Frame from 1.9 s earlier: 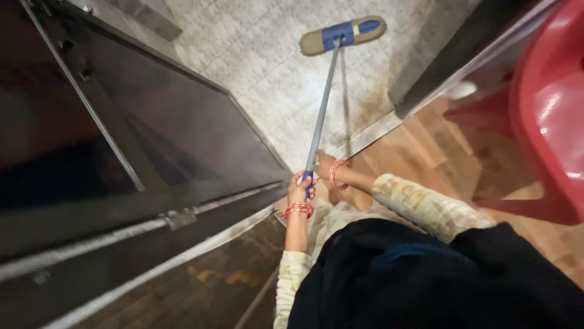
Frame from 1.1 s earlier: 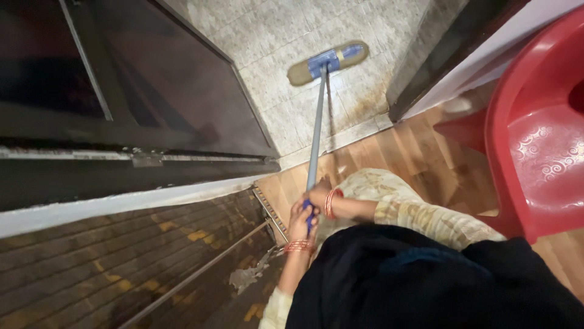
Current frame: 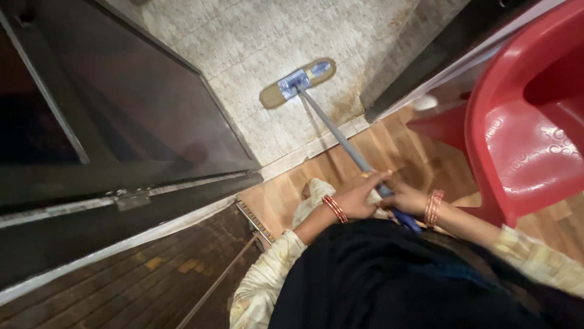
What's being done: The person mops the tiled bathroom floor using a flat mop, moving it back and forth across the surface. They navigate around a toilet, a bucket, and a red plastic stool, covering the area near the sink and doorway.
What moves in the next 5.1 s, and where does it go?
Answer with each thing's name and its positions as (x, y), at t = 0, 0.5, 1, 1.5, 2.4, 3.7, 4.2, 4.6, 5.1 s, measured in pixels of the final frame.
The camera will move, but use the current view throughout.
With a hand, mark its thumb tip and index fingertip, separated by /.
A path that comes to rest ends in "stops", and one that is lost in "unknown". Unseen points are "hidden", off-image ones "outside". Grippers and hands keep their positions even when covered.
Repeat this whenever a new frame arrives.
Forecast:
flat mop with grey pole and blue head: (329, 125) (302, 99) (310, 141) (295, 93) (281, 77) (252, 52) (246, 62) (243, 14) (235, 15)
left hand: (379, 204)/(389, 173) (348, 187)/(344, 155) (367, 229)/(355, 186) (346, 187)/(330, 155) (335, 160)/(317, 132) (298, 140)/(288, 112) (291, 147)/(283, 105) (288, 105)/(276, 74) (275, 89)/(266, 52)
right hand: (380, 202)/(374, 185) (330, 161)/(326, 165) (333, 191)/(326, 195) (323, 155)/(316, 158) (306, 137)/(302, 142) (285, 121)/(282, 126) (286, 127)/(281, 131) (275, 94)/(275, 100) (260, 82)/(253, 80)

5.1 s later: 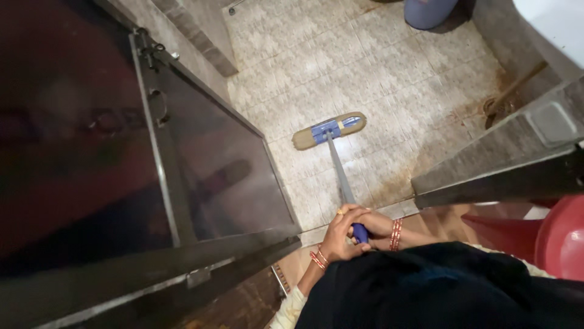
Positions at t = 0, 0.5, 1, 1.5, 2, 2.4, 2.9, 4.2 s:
flat mop with grey pole and blue head: (339, 166) (326, 116) (334, 148) (333, 146) (331, 139) (337, 187) (333, 136) (341, 130)
left hand: (371, 247)/(366, 210) (364, 203)/(354, 177) (357, 228)/(352, 211) (357, 226)/(354, 214) (352, 219)/(348, 204) (339, 267)/(338, 254) (341, 214)/(342, 201) (349, 202)/(350, 189)
right hand: (350, 221)/(343, 219) (346, 184)/(340, 185) (343, 215)/(335, 214) (341, 216)/(337, 219) (331, 208)/(330, 211) (322, 249)/(315, 250) (329, 199)/(325, 202) (334, 189)/(332, 191)

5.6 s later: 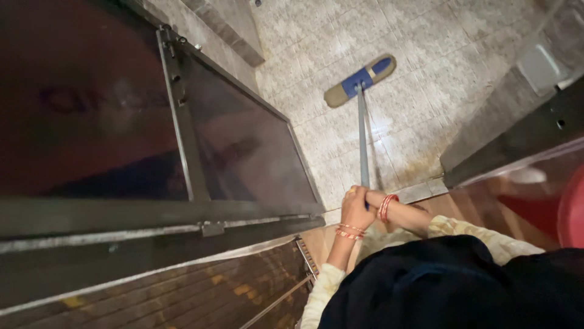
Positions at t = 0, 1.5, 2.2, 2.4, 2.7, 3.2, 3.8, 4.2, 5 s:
flat mop with grey pole and blue head: (362, 126) (356, 168) (353, 110) (356, 131) (354, 178) (343, 108) (335, 123) (306, 68) (288, 23)
left hand: (370, 203)/(369, 191) (355, 251)/(354, 235) (367, 195)/(362, 181) (366, 215)/(360, 202) (365, 262)/(362, 248) (373, 184)/(368, 171) (341, 181)/(339, 171) (315, 123)/(315, 111) (300, 68)/(304, 52)
right hand: (358, 191)/(353, 193) (344, 241)/(335, 237) (355, 189)/(346, 184) (353, 210)/(343, 203) (356, 251)/(343, 243) (354, 178)/(352, 181) (328, 185)/(321, 187) (309, 129)/(304, 130) (307, 87)/(302, 92)

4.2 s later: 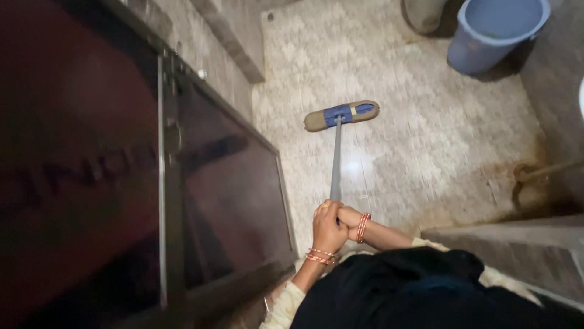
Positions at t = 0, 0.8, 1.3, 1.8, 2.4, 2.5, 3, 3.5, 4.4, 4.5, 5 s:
flat mop with grey pole and blue head: (337, 155) (327, 110) (341, 56) (342, 53) (347, 20) (345, 9) outside outside outside outside (365, 39)
left hand: (340, 222)/(342, 210) (337, 170)/(344, 155) (350, 127)/(353, 115) (339, 95)/(343, 82) (354, 78)/(357, 69) (353, 64)/(355, 56) (336, 11)/(339, 1) (346, 13)/outside (355, 43)/(355, 23) (359, 50)/(359, 33) (394, 89)/(399, 64)
right hand: (327, 212)/(321, 213) (333, 171)/(326, 175) (338, 120)/(333, 124) (326, 119)/(320, 118) (343, 77)/(338, 81) (342, 73)/(336, 77) (332, 40)/(326, 40) (350, 28)/(343, 29) (350, 47)/(345, 50) (354, 54)/(350, 56) (387, 109)/(382, 107)

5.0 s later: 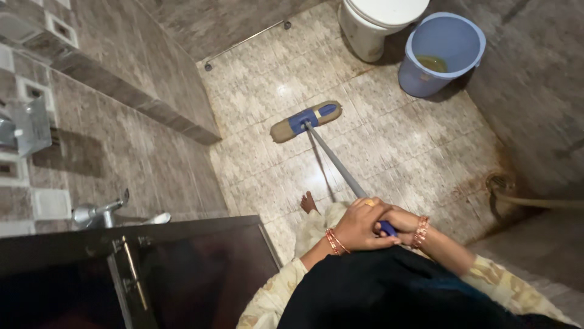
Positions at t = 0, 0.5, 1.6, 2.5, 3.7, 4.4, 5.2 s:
flat mop with grey pole and blue head: (334, 159) (321, 149) (288, 113) (286, 124) (272, 117) (277, 135) (255, 89)
left hand: (397, 243)/(390, 209) (368, 231)/(356, 207) (333, 193)/(323, 172) (339, 199)/(331, 176) (323, 188)/(313, 166) (341, 197)/(325, 175) (307, 152)/(298, 137)
right hand: (374, 219)/(369, 217) (344, 202)/(346, 208) (317, 174)/(315, 179) (324, 180)/(320, 182) (307, 173)/(300, 174) (325, 181)/(323, 188) (293, 142)/(291, 146)

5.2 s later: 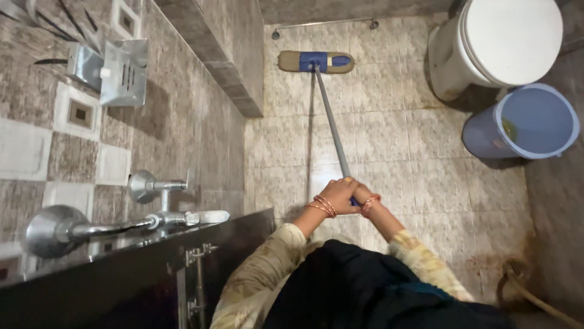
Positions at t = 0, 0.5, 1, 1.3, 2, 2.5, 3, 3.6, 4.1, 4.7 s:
flat mop with grey pole and blue head: (328, 111) (346, 109) (327, 66) (329, 82) (320, 64) (329, 96) (335, 66) (324, 171) (357, 130) (397, 104)
left hand: (361, 212)/(356, 187) (403, 201)/(399, 169) (361, 140)/(349, 121) (354, 153)/(342, 142) (334, 148)/(323, 144) (324, 188)/(312, 174) (332, 159)/(320, 147) (290, 285)/(278, 266) (330, 229)/(321, 213) (375, 196)/(362, 181)
right hand: (344, 182)/(339, 183) (384, 183)/(375, 168) (335, 127)/(328, 131) (328, 152)/(323, 157) (342, 138)/(325, 126) (323, 178)/(315, 169) (329, 145)/(325, 139) (290, 267)/(290, 256) (327, 215)/(321, 209) (367, 185)/(367, 176)

